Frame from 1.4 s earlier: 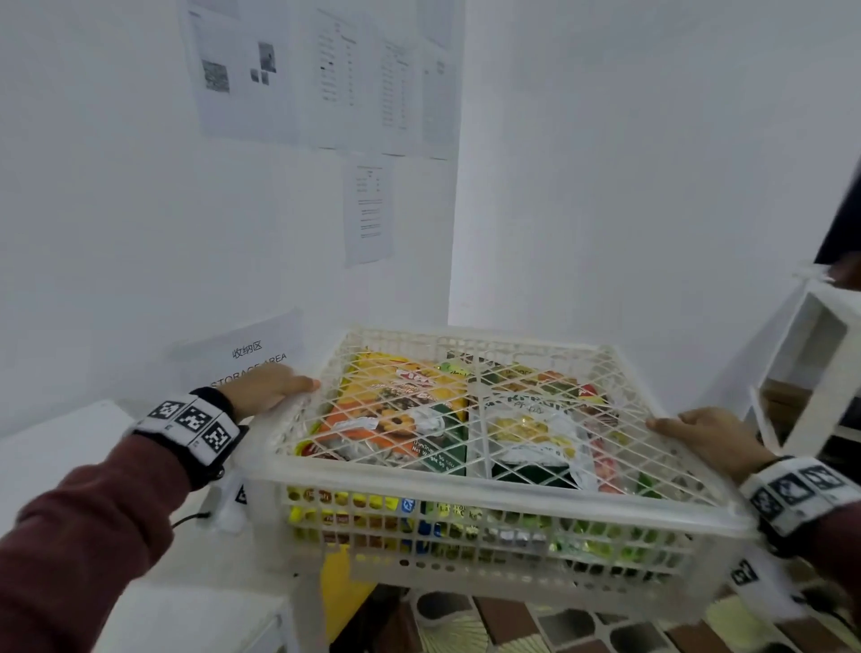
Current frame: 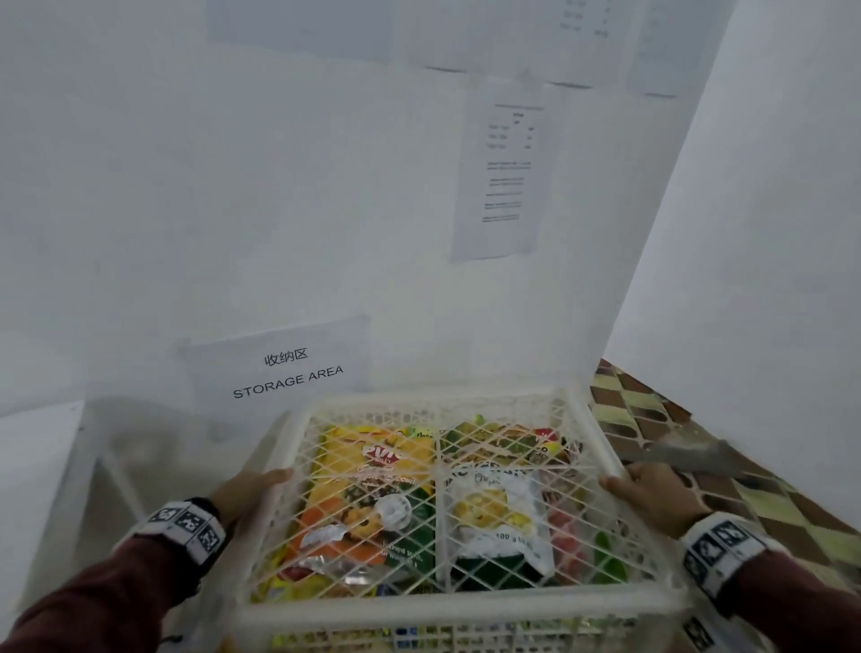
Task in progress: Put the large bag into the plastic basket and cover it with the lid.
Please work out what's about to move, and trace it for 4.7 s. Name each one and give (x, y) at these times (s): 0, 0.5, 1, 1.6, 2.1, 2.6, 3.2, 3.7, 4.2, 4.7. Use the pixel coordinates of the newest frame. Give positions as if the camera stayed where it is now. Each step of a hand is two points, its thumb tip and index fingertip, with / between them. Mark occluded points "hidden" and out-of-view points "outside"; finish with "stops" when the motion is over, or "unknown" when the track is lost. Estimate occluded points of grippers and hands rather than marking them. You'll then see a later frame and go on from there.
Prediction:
white plastic basket with lattice lid and snack bags: (447, 509) (408, 489) (374, 522) (355, 550) (353, 554) (355, 558) (356, 554) (356, 555) stops
left hand: (298, 471)/(275, 502) (283, 486)/(263, 534) (248, 563)/(237, 597) (242, 599)/(234, 627) (244, 592)/(237, 624) (233, 614)/(242, 620) (231, 605)/(239, 604) (233, 599)/(234, 606) (234, 616)/(233, 625) (236, 614)/(234, 626)
right hand: (596, 480)/(612, 500) (506, 448)/(529, 467) (471, 475)/(487, 473) (438, 501)/(462, 513) (434, 514)/(459, 530) (440, 525)/(454, 533) (439, 512)/(449, 509) (439, 513)/(450, 521) (437, 503)/(449, 517) (430, 509)/(447, 525)

